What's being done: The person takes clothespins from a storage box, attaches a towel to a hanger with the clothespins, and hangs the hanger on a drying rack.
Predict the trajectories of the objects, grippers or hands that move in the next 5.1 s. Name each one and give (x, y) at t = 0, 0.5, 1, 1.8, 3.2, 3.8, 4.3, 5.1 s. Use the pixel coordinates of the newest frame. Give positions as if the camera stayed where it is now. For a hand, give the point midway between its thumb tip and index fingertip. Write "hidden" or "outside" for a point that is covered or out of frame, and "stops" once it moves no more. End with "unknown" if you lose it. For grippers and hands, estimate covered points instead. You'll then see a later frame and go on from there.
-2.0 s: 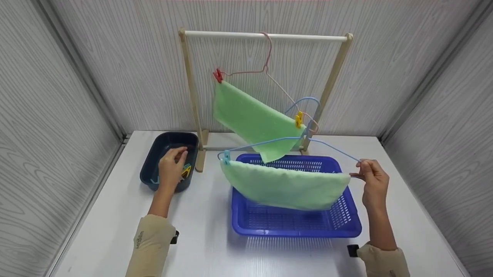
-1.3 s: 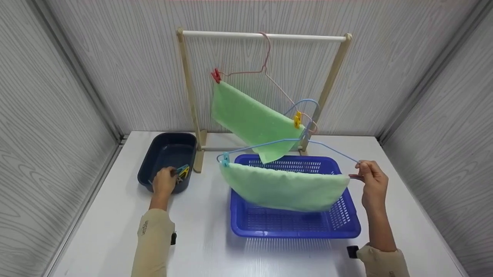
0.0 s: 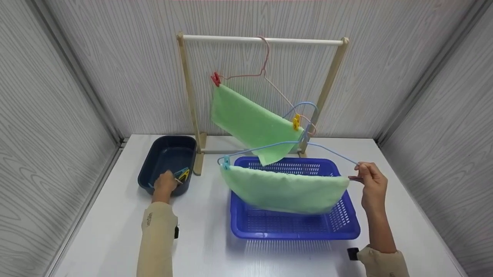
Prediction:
grey clothespin: hidden (173, 173) (171, 170) (174, 168) (181, 168) (177, 162) (177, 159) (183, 156)
left hand: (172, 177) (173, 168) (166, 162) (171, 165) (174, 163) (177, 157) (177, 153) (183, 151)

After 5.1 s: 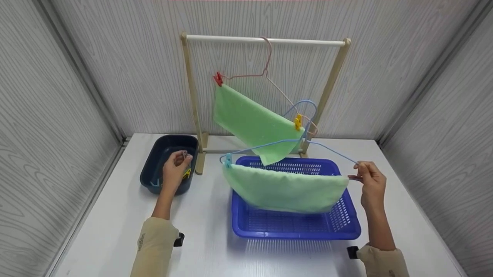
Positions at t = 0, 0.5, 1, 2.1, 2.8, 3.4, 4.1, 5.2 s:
grey clothespin: (185, 155) (190, 151) (196, 147) (211, 148) (235, 154) (253, 157) (266, 159) (275, 160)
left hand: (185, 150) (189, 147) (196, 144) (213, 145) (236, 152) (253, 155) (266, 156) (276, 158)

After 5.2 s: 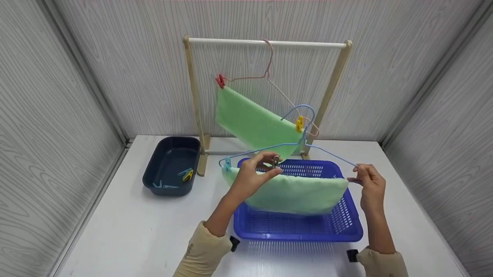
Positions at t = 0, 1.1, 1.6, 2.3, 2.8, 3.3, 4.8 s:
grey clothespin: (276, 162) (279, 163) (276, 164) (277, 163) (286, 168) (293, 171) (304, 170)
left hand: (277, 160) (279, 160) (278, 161) (278, 161) (287, 166) (295, 169) (305, 168)

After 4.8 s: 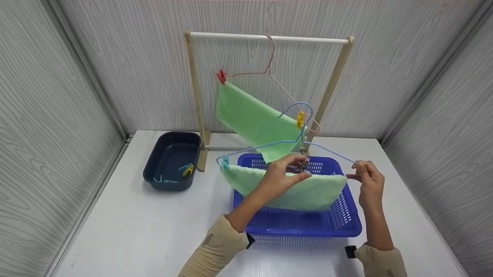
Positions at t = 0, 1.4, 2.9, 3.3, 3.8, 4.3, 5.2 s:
light green towel: (289, 195) (282, 191) stops
grey clothespin: (305, 165) (315, 168) (325, 167) (324, 166) (327, 167) (332, 168) (337, 169)
left hand: (306, 164) (316, 167) (325, 165) (325, 165) (328, 165) (333, 166) (338, 167)

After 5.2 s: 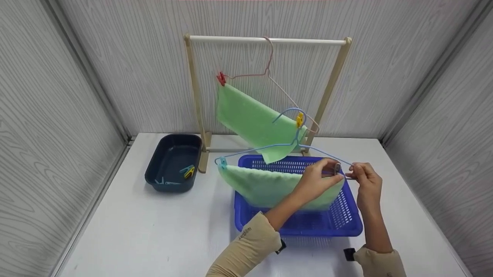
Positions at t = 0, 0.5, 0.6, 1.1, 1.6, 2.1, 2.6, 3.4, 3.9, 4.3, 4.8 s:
left hand: (338, 167) (339, 168) (339, 168) (340, 167) (339, 168) (340, 170) (334, 168) (312, 167) (291, 165) (284, 164) (273, 158)

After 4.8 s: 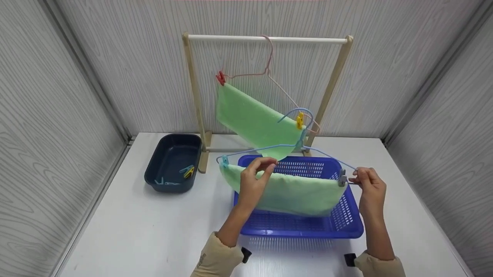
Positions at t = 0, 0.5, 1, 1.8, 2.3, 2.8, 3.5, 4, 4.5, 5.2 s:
blue wire hanger: (299, 146) (299, 147) (299, 146) (287, 142) (282, 143) (281, 142) (280, 131) (279, 95) (272, 69) (265, 68)
light green towel: (285, 193) (285, 194) (285, 193) (279, 192) (277, 194) (276, 193) (276, 186) (274, 161) (268, 137) (264, 134)
grey clothespin: (342, 178) (342, 178) (343, 178) (333, 178) (330, 177) (329, 177) (328, 168) (326, 139) (317, 108) (306, 99)
light blue clothespin: (224, 162) (224, 162) (225, 161) (218, 162) (215, 163) (214, 163) (213, 154) (214, 120) (211, 97) (207, 102)
left hand: (272, 160) (251, 155) (209, 148) (209, 155) (206, 156) (205, 158) (204, 147) (207, 121) (204, 101) (203, 105)
right hand: (353, 166) (353, 166) (354, 166) (347, 169) (348, 170) (352, 170) (354, 163) (354, 136) (347, 104) (333, 90)

